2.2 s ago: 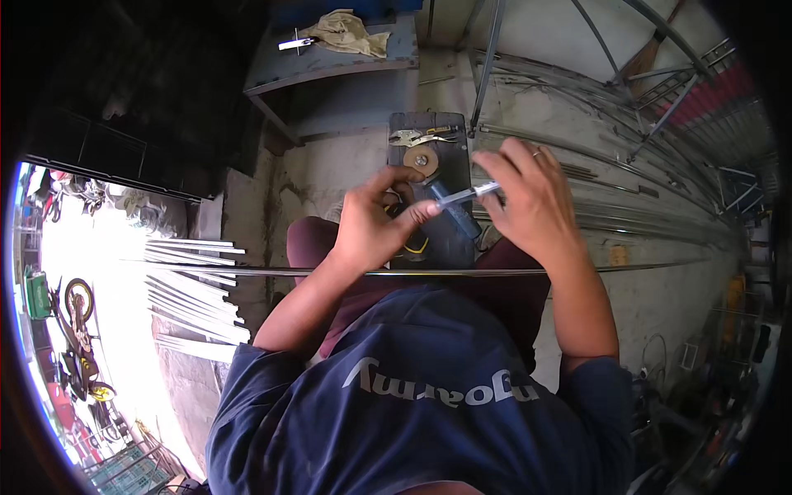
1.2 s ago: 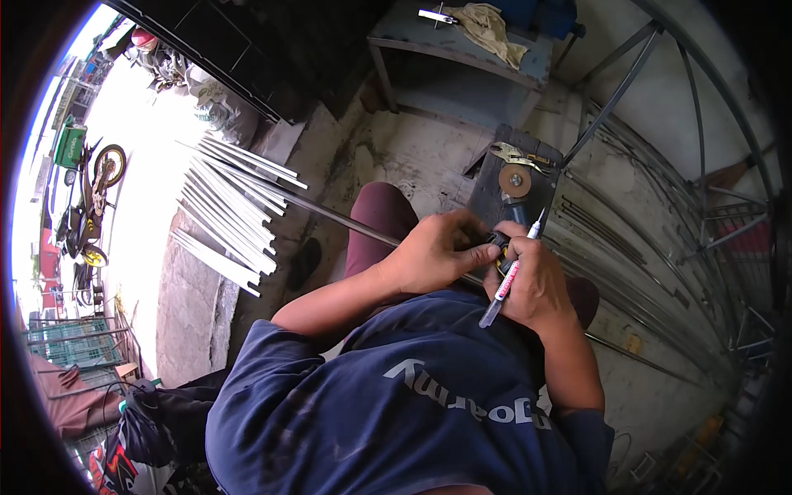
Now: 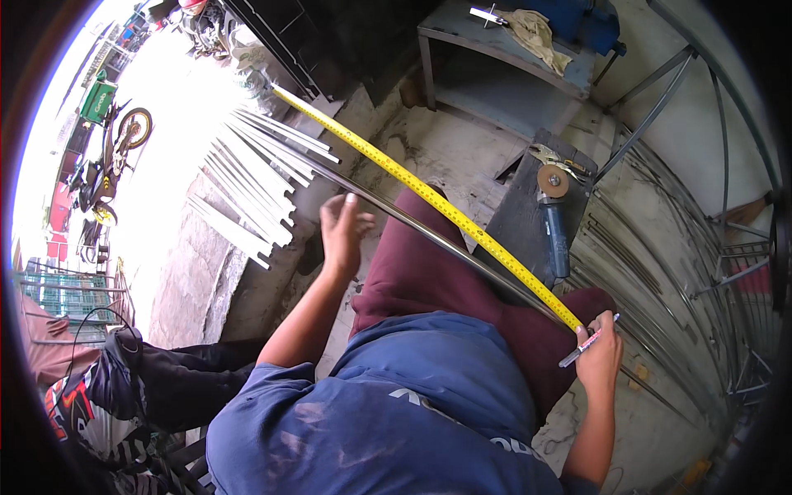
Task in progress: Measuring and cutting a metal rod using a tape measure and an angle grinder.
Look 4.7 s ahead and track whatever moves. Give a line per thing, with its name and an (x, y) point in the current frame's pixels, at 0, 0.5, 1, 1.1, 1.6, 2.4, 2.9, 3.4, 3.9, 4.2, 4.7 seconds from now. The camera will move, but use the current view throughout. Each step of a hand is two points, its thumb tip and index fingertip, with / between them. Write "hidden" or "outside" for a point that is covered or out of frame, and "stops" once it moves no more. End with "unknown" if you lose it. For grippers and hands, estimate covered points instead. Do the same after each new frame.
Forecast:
white marker pen: (588, 342) (574, 310) (555, 271) (550, 263) (532, 259) (542, 283) (532, 277) (534, 268) (539, 272) (562, 294) (611, 341)
yellow and black tape measure: (590, 337) (574, 303) (557, 265) (551, 259) (539, 252) (547, 272) (540, 263) (543, 251) (544, 263) (561, 287) (612, 330)
long shiny metal rod: (470, 260) (458, 228) (453, 225) (453, 229) (453, 229) (450, 225) (449, 225) (443, 221) (451, 223) (477, 244) (467, 245)
left hand: (350, 196)/(348, 196) (337, 148)/(354, 154) (307, 132)/(289, 143) (310, 131)/(268, 137) (305, 103)/(311, 108) (248, 96)/(252, 105) (239, 93)/(250, 89) (231, 93)/(244, 90) (248, 96)/(262, 97) (258, 103)/(268, 103) (303, 134)/(311, 134)
right hand: (581, 330)/(594, 326) (571, 295)/(585, 294) (551, 257)/(567, 252) (546, 250)/(562, 245) (529, 242)/(546, 239) (540, 264)/(554, 261) (531, 255)/(546, 256) (535, 245)/(549, 248) (533, 258)/(552, 252) (557, 282)/(574, 274) (603, 327)/(615, 323)

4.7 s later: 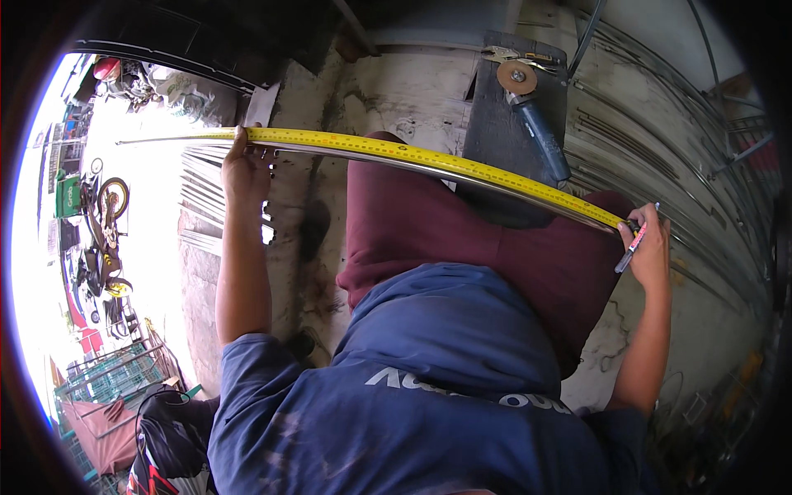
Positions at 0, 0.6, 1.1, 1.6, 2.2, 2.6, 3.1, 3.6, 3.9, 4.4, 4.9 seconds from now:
white marker pen: (637, 240) (647, 260) (573, 214) (637, 242) (669, 250) (669, 218) (665, 206) (661, 211) (659, 215) (650, 225) (647, 232)
yellow and black tape measure: (634, 228) (647, 248) (618, 256) (622, 248) (650, 241) (645, 208) (641, 195) (640, 199) (636, 205) (631, 212) (634, 219)
long shiny metal rod: (443, 173) (445, 170) (426, 169) (411, 153) (394, 149) (396, 145) (394, 144) (396, 146) (392, 149) (424, 157) (437, 167)
left hand: (239, 132)/(248, 128) (287, 131)/(305, 130) (300, 133)/(316, 133) (304, 126)/(317, 125) (199, 125)/(213, 114) (176, 121)/(185, 112) (185, 117)/(198, 107) (189, 121)/(201, 111) (204, 122)/(213, 118) (222, 128)/(228, 117) (244, 129)/(255, 121)
right hand: (624, 226)/(637, 218) (635, 241)/(654, 242) (558, 184)/(575, 172) (615, 228)/(648, 225) (664, 229)/(680, 228) (654, 195)/(677, 195) (647, 182)/(669, 183) (645, 189)/(667, 186) (641, 195)/(663, 192) (630, 207)/(653, 205) (628, 215)/(651, 213)

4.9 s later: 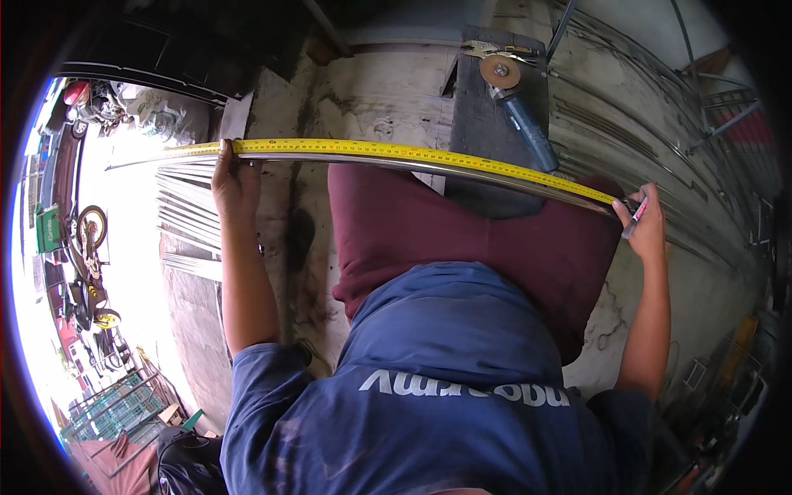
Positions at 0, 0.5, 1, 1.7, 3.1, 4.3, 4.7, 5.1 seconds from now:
white marker pen: (637, 215) (626, 230) (616, 235) (546, 227) (535, 229) (627, 253) (604, 247) (610, 251)
yellow and black tape measure: (630, 208) (627, 214) (636, 222) (616, 232) (615, 232) (626, 233) (588, 242) (592, 244)
long shiny metal rod: (427, 168) (442, 173) (446, 175) (457, 179) (448, 181) (446, 176) (384, 161) (388, 167)
left hand: (221, 144)/(232, 135) (278, 141)/(286, 141) (278, 139)/(286, 142) (262, 144)/(272, 141) (261, 143)/(272, 141) (306, 143)/(321, 142) (330, 139)/(343, 134) (333, 144)/(341, 137)
right hand: (617, 201)/(640, 197) (612, 208)/(633, 207) (605, 211)/(626, 209) (513, 202)/(529, 202) (508, 200)/(529, 203) (607, 236)/(632, 230) (578, 239)/(602, 223) (578, 240)/(607, 217)

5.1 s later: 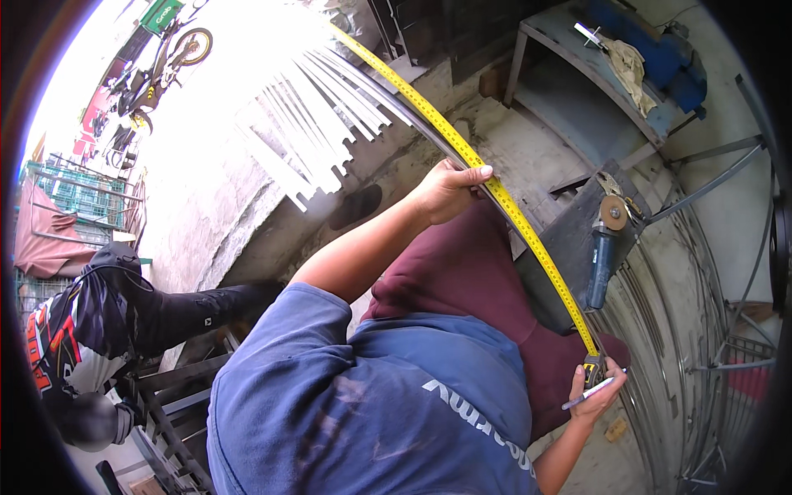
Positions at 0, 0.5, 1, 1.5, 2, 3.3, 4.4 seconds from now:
white marker pen: (594, 390) (612, 375) (608, 362) (610, 360) (602, 352) (601, 359) (599, 377)
yellow and black tape measure: (595, 371) (619, 358) (622, 342) (628, 337) (613, 340) (613, 352) (615, 362)
long shiny metal rod: (507, 217) (504, 209) (505, 207) (506, 209) (511, 239) (559, 295) (547, 275)
left hand: (486, 168)/(493, 168) (380, 72)/(396, 81) (361, 58)/(383, 67) (362, 56)/(384, 66) (353, 66)/(366, 65) (515, 218)/(516, 217) (490, 185)/(490, 178)
right hand: (578, 367)/(608, 365) (608, 349)/(630, 347) (615, 329)/(622, 348) (621, 326)/(629, 340) (604, 333)/(619, 336) (604, 344)/(617, 348) (593, 357)/(617, 358)

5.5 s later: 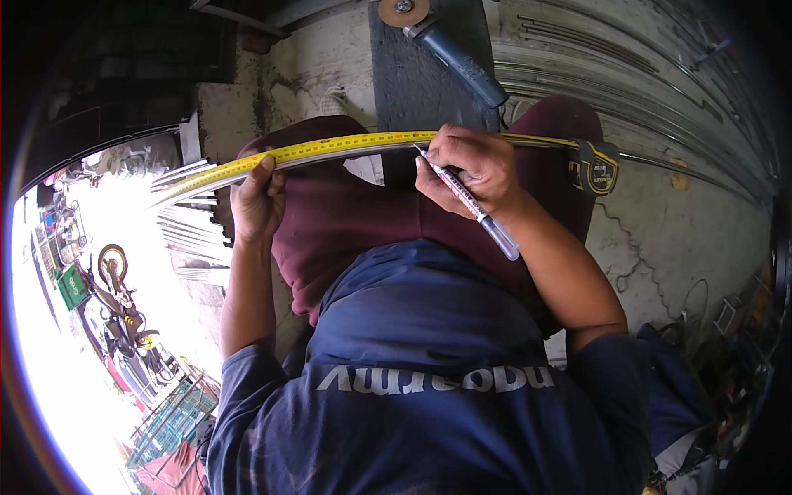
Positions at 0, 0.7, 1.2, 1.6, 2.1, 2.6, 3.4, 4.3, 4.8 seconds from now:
white marker pen: (464, 198) (464, 197) (470, 198) (504, 217) (592, 200) (584, 183) (448, 188) (597, 49) (588, 58)
yellow and black tape measure: (595, 167) (595, 166) (595, 167) (596, 167) (580, 165) (568, 152) (442, 172) (436, 130) (436, 130)
long shiny metal rod: (402, 147) (399, 147) (398, 146) (404, 147) (405, 146) (360, 143) (391, 43) (421, 4) (448, 27)
left hand: (262, 163)/(259, 154) (265, 161)/(263, 153) (266, 160)/(264, 152) (266, 160)/(265, 154) (224, 169)/(236, 148) (296, 211)/(284, 207) (264, 74)/(234, 72) outside (379, 17)/(358, 19)
right hand: (423, 164)/(439, 159) (423, 161)/(440, 158) (428, 166)/(449, 165) (460, 176)/(464, 167) (553, 181)/(606, 163) (541, 164)/(585, 134) (431, 196)/(449, 154) (573, 32)/(593, 31) (575, 53)/(593, 48)

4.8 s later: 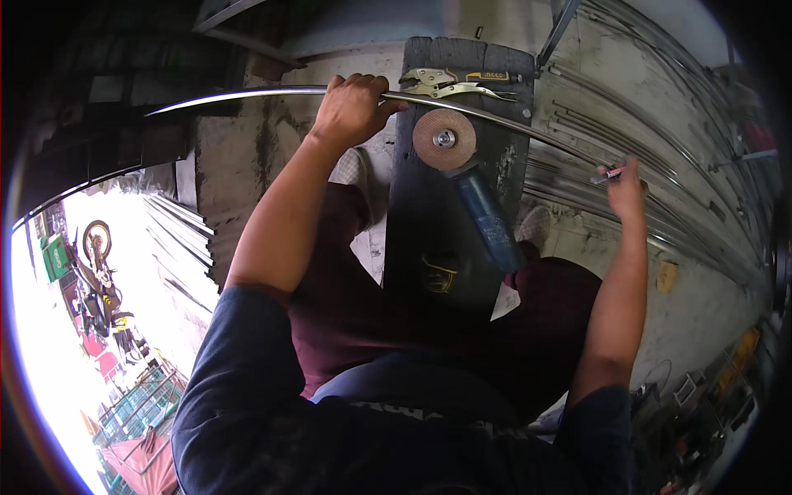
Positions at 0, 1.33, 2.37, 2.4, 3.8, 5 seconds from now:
white marker pen: (611, 174) (633, 170) (580, 184) (570, 192) (485, 422) (427, 220)
long shiny metal rod: (476, 114) (431, 129) (499, 152) stops
blue angle grinder: (473, 192) (473, 192) (473, 192) (473, 192) (473, 192) (497, 186)
left hand: (405, 105)/(380, 97) (360, 133)/(339, 136) (354, 138)/(335, 107) (379, 146)/(360, 107) (427, 405)/(434, 416) (401, 201)/(399, 177)
right hand: (600, 166)/(620, 163) (606, 160)/(630, 162) (577, 159)/(615, 163) (567, 169)/(608, 174) (459, 413)/(481, 418) (491, 209)/(510, 184)

